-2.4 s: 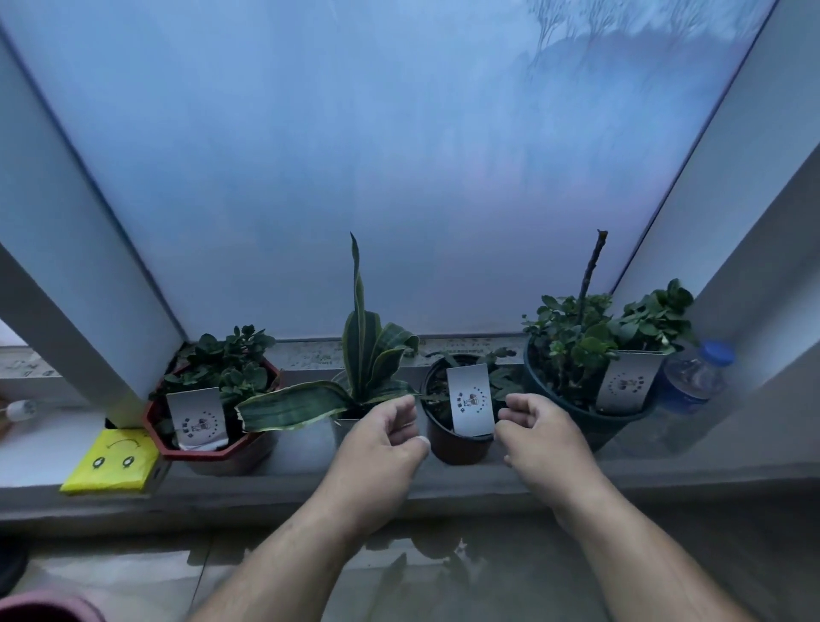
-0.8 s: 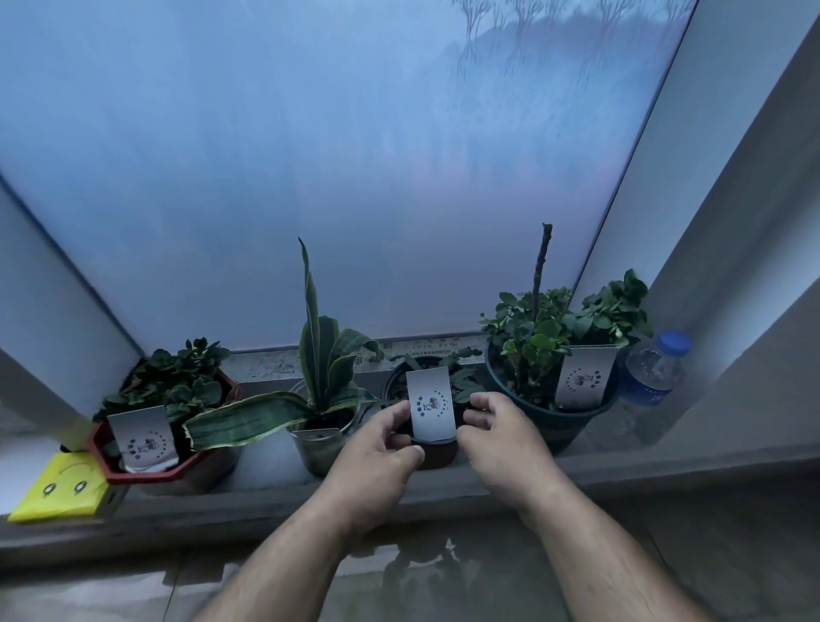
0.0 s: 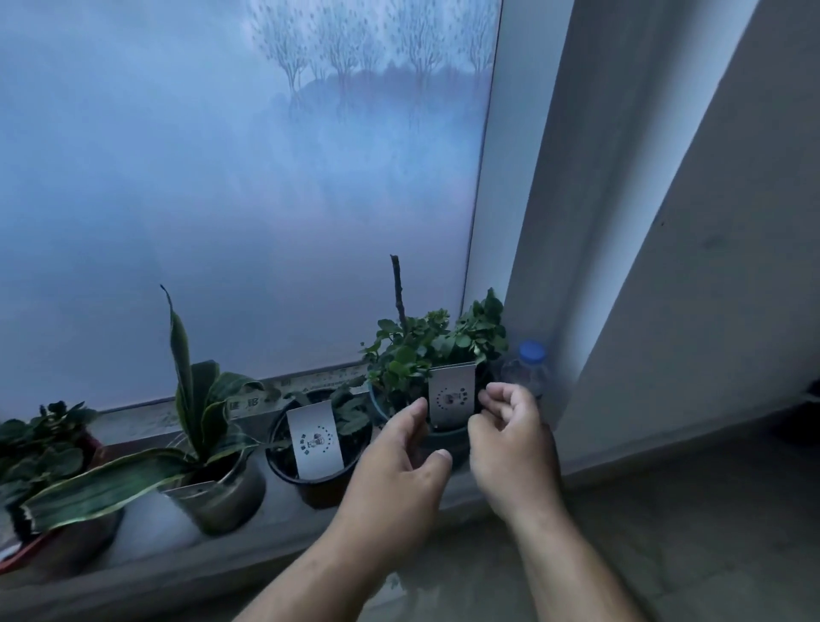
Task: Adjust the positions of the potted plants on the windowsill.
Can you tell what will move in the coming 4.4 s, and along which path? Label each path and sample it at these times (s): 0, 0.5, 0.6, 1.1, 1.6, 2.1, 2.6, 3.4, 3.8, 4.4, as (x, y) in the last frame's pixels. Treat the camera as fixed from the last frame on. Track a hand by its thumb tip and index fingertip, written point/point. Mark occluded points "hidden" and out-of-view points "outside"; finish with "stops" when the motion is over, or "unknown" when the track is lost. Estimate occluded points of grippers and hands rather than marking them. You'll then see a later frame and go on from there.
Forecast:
clear water bottle with blue cap: (527, 376) (527, 376) (527, 376) (527, 376) (527, 376) (527, 376) (521, 375) (521, 377) (523, 378) (537, 363)
left hand: (446, 447)/(428, 386) (450, 448)/(471, 406) (451, 452)/(471, 412) (448, 452)/(481, 402) (441, 452)/(468, 401) (442, 434)/(424, 380) (443, 435)/(440, 385) (438, 432)/(434, 380) (429, 442)/(428, 391) (439, 426)/(449, 377)
right hand: (477, 420)/(479, 389) (474, 425)/(473, 386) (471, 426)/(468, 388) (467, 426)/(464, 385) (467, 423)/(461, 382) (519, 394)/(522, 373) (521, 371)/(538, 340) (519, 370)/(533, 337) (518, 370)/(535, 337) (501, 383)/(489, 375)

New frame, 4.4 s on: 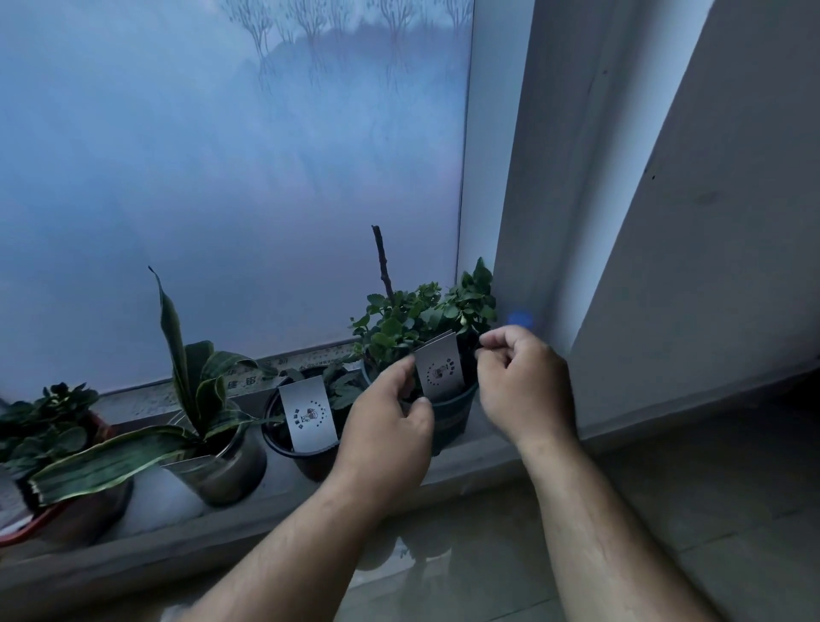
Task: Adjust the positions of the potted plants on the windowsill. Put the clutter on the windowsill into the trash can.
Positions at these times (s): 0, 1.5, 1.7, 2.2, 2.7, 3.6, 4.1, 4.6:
clear water bottle with blue cap: (518, 323) (518, 323) (518, 323) (499, 353) (437, 445) outside outside outside
left hand: (423, 396)/(434, 347) (431, 405)/(447, 357) (422, 406)/(424, 355) (379, 404)/(375, 350) (213, 438)/(213, 377) unknown
right hand: (489, 352)/(476, 345) (477, 365)/(467, 349) (496, 355)/(485, 344) (504, 339)/(506, 311) (423, 381)/(421, 364) outside outside outside

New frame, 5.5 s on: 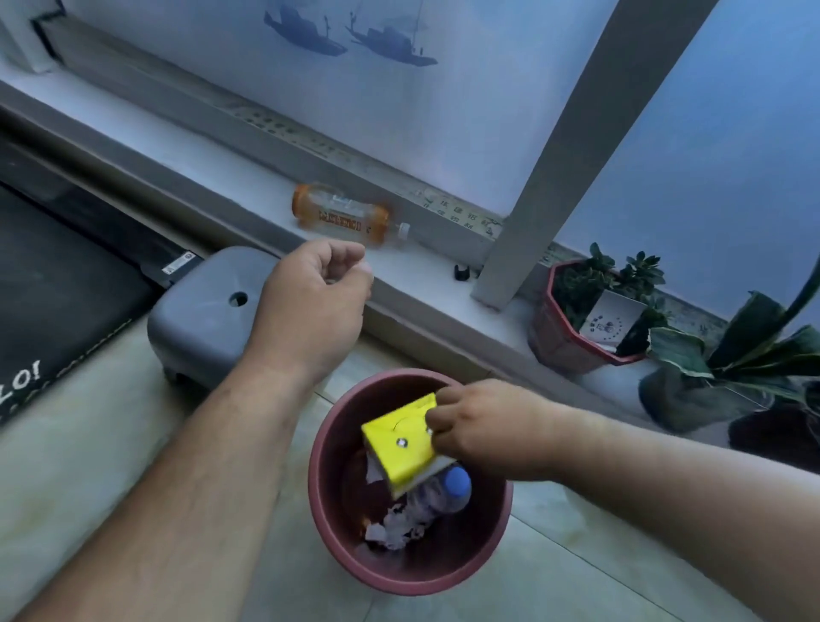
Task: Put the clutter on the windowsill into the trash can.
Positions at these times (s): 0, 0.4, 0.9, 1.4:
yellow smiley tissue pack: (409, 442) (376, 482) stops
dark pink trash can: (410, 483) (410, 483) (400, 474) (439, 387)
left hand: (366, 258)/(369, 248) (373, 298)/(375, 282) (327, 420)/(329, 430) (374, 360)/(400, 337)
right hand: (454, 439)/(459, 447) (489, 426)/(488, 414) (497, 478)/(491, 490) (528, 421)/(504, 412)

